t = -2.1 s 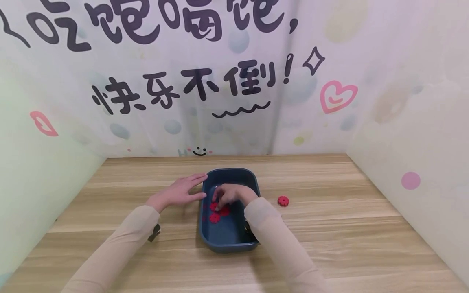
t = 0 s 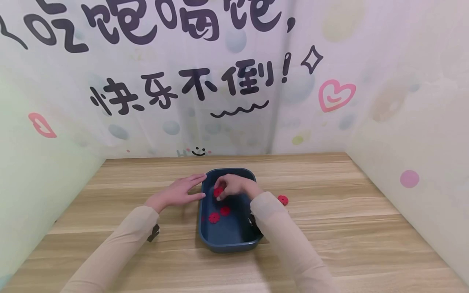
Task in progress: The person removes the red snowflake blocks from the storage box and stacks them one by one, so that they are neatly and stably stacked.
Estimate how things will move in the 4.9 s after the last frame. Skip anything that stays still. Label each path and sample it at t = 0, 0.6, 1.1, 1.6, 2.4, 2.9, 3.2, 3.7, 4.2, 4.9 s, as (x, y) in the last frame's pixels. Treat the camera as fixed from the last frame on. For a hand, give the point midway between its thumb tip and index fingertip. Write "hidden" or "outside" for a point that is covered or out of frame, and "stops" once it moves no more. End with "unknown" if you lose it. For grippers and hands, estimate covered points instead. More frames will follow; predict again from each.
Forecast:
red snowflake block: (218, 192) (226, 171) (242, 171) (261, 180) (280, 193) (282, 197) stops
right hand: (216, 194) (223, 173) (239, 174) (258, 182) (278, 194) (279, 199) stops

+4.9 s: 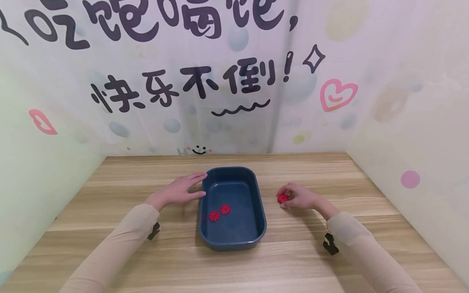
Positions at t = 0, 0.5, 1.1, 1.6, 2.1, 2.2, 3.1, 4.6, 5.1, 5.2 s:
red snowflake block: (226, 209) (226, 209) (226, 209) (226, 209) (226, 209) (226, 209) (223, 209) (222, 205) (222, 188) (223, 185)
right hand: (279, 201) (280, 190) (251, 172) (227, 186) (223, 200) (224, 204) (224, 208) (222, 205) (221, 190) (222, 187)

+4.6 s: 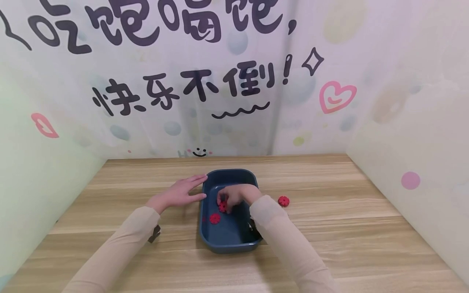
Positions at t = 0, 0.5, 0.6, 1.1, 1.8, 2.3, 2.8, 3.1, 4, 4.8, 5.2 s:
red snowflake block: (223, 207) (222, 190) (223, 187) (241, 177) (259, 177) (272, 183) (282, 192) (284, 196) stops
right hand: (222, 207) (221, 191) (223, 188) (239, 179) (258, 180) (271, 185) (281, 194) (283, 198) stops

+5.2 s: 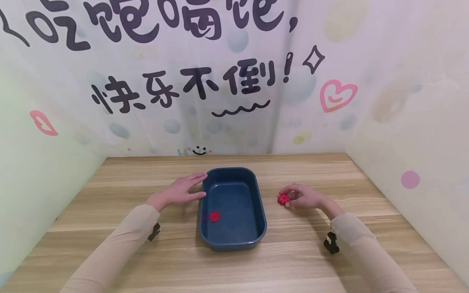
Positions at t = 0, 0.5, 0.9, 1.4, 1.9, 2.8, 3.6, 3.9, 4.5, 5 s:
red snowflake block: (215, 216) (215, 216) (215, 216) (215, 216) (215, 216) (215, 216) (214, 213) (214, 213) (215, 212) (217, 207)
right hand: (282, 200) (283, 192) (269, 176) (235, 178) (215, 197) (214, 214) (214, 213) (213, 213) (214, 213) (215, 207)

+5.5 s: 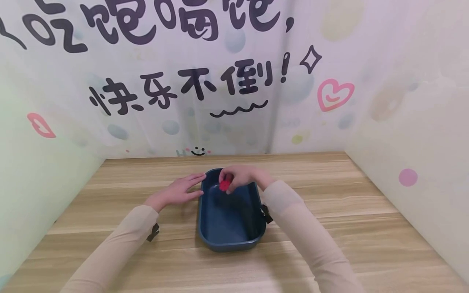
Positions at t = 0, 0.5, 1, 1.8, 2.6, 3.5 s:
red snowflake block: (225, 186) (238, 180) (259, 183) (283, 191) (284, 197) (283, 197)
right hand: (223, 188) (235, 182) (257, 184) (281, 193) (282, 198) (281, 198)

